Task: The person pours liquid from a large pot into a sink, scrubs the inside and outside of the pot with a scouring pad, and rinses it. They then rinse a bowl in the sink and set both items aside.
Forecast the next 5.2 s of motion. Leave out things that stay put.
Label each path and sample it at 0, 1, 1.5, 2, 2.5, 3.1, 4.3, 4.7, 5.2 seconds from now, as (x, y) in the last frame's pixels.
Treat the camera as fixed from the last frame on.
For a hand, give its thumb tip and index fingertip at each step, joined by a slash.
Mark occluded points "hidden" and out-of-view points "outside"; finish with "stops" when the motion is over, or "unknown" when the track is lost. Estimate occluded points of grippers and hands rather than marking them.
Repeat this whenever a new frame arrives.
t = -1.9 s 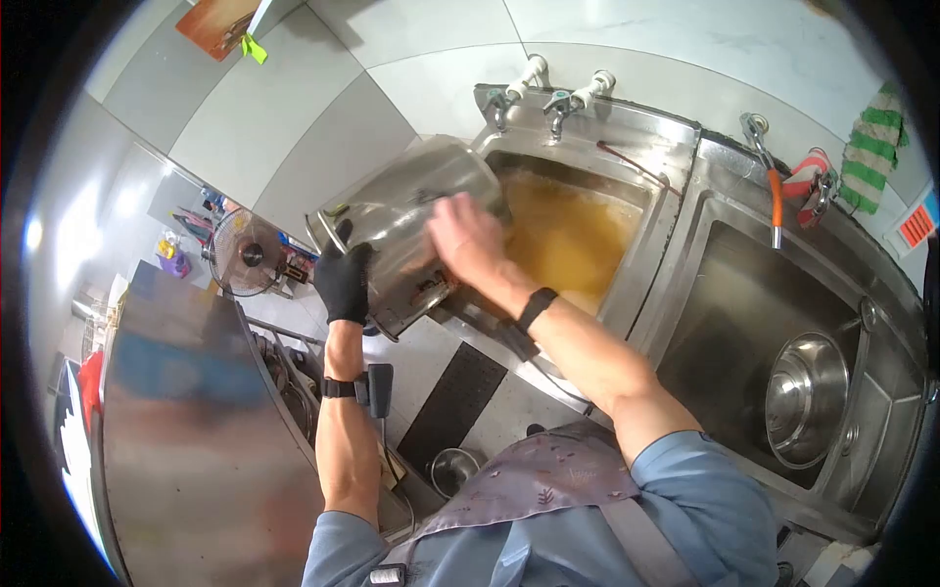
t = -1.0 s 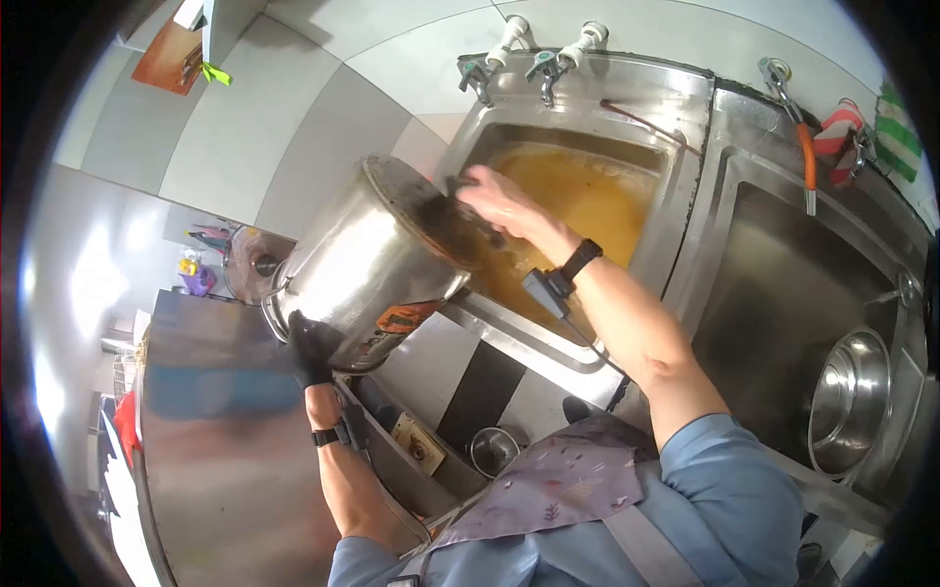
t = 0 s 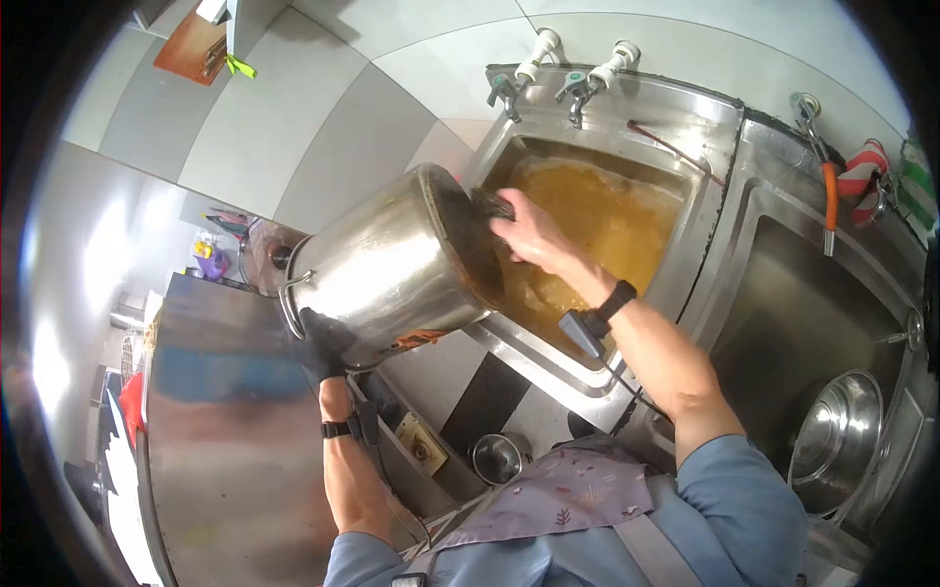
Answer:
large steel stockpot: (389, 267) (386, 279) (390, 263) (398, 256) (401, 258) (403, 260) (393, 276) (377, 287) (380, 291)
steel wool scouring pad: (492, 205) (412, 182) (443, 154) (553, 259) (440, 202) hidden (490, 220) (572, 240) (449, 205)
left hand: (303, 307)/(312, 315) (310, 328)/(312, 328) (321, 322)/(323, 321) (324, 306)/(326, 309) (330, 298)/(332, 305) (344, 296)/(339, 308) (353, 327)/(347, 340) (328, 347)/(327, 346) (314, 356)/(309, 350)
right hand: (493, 223)/(499, 196) (427, 187)/(423, 171) (454, 165)/(453, 155) (552, 247)/(550, 242) (467, 213)/(461, 191) (426, 203)/(409, 182) (493, 246)/(504, 231) (572, 249)/(575, 250) (463, 218)/(464, 199)

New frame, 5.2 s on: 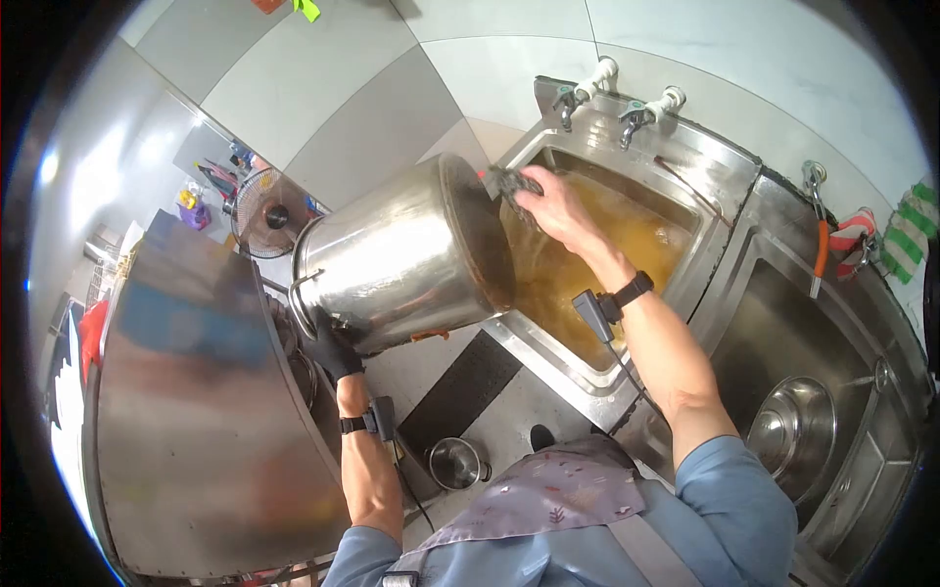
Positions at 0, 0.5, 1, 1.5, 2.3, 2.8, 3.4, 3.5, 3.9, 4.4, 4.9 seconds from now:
large steel stockpot: (404, 257) (402, 271) (409, 274) (407, 262) (415, 252) (413, 251) (410, 241) (409, 240) (406, 237) (420, 227) (439, 226)
steel wool scouring pad: (508, 183) (463, 159) (517, 192) (498, 180) (515, 180) (489, 162) (556, 268) (533, 225) (512, 246) (538, 245) (551, 273)
left hand: (320, 309)/(312, 303) (312, 320)/(304, 310) (317, 312)/(311, 303) (313, 312)/(308, 302) (317, 306)/(313, 298) (317, 310)/(315, 301) (323, 310)/(316, 301) (321, 308)/(315, 299) (323, 304)/(320, 295) (332, 281)/(338, 281) (345, 270)/(349, 276)
right hand: (521, 198)/(521, 182) (471, 168)/(469, 151) (524, 199)/(522, 192) (509, 190)/(507, 177) (523, 194)/(524, 189) (497, 190)/(505, 181) (560, 252)/(557, 256) (536, 219)/(537, 214) (523, 244)/(523, 239) (539, 246)/(537, 245) (550, 275)/(537, 272)

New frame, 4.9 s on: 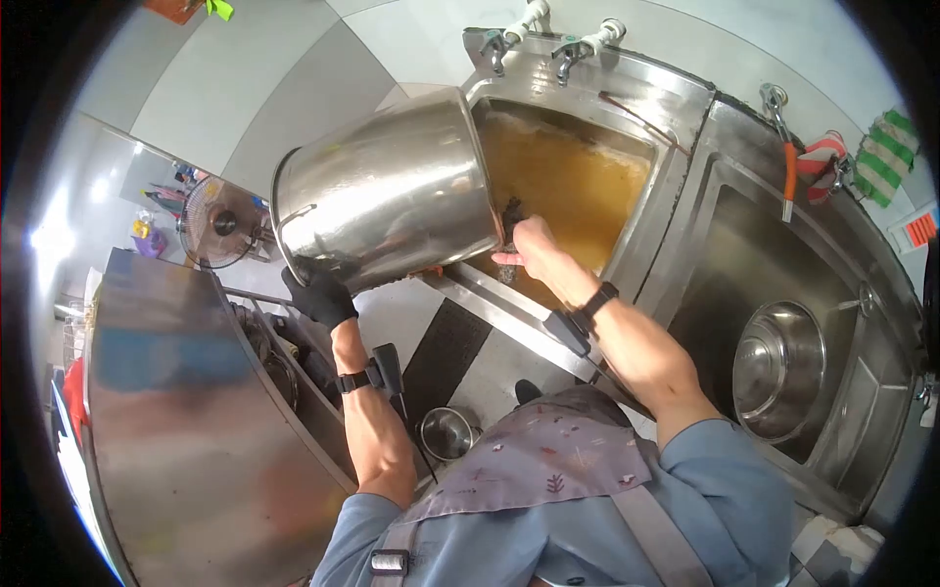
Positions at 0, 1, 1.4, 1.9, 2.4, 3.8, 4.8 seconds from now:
large steel stockpot: (388, 191) (379, 206) (376, 204) (384, 195) (388, 190) (395, 187) (421, 183)
steel wool scouring pad: (511, 220) (491, 178) (457, 91) (490, 145) hidden hidden hidden
steel bowl: (778, 370) (778, 370) (778, 370) (778, 370) (778, 370) (778, 370) (806, 327)
left hand: (299, 256)/(304, 261) (287, 269)/(291, 263) (289, 271)/(297, 269) (291, 255)/(296, 249) (299, 250)/(310, 252) (299, 238)/(301, 235) (329, 235)/(321, 233)
right hand: (511, 223)/(497, 222) (496, 166)/(484, 163) (473, 104)/(472, 88) (486, 133)/(478, 138) (516, 207)/(514, 203) (707, 240)/(714, 220) (832, 362)/(846, 358)

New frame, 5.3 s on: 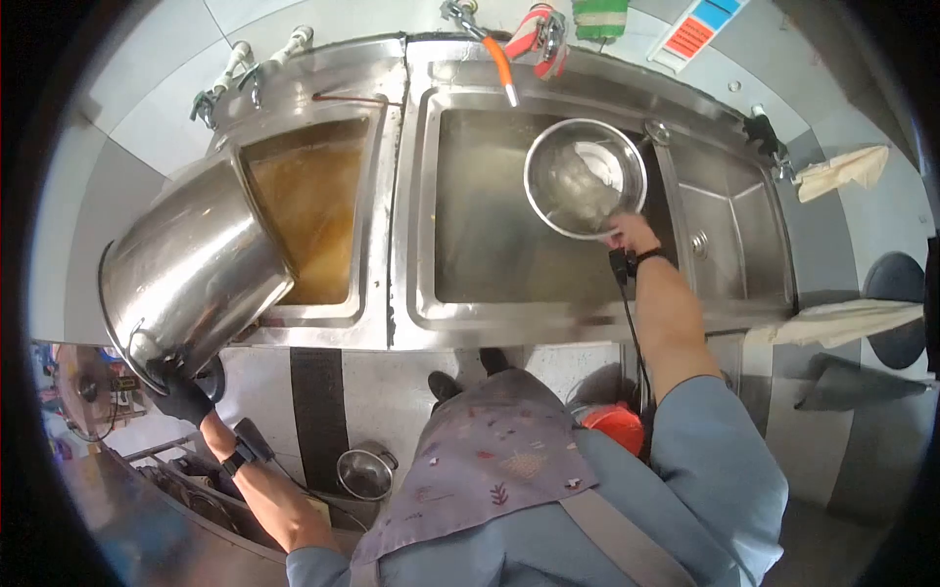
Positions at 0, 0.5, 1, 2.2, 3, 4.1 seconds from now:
large steel stockpot: (194, 271) (204, 255) (212, 248) (212, 253) (218, 249) (207, 268)
steel bowl: (585, 179) (579, 193) (599, 179) (600, 186) (576, 193) (709, 115)
left hand: (158, 360)/(150, 357) (155, 343)/(152, 343) (159, 333)/(155, 331) (162, 343)/(158, 337) (170, 334)/(169, 332) (178, 362)/(176, 367)
right hand: (611, 220)/(612, 224) (597, 225)/(596, 231) (631, 148)/(625, 135) (632, 161)/(634, 155) (611, 222)/(606, 225) (748, 198)/(748, 182)

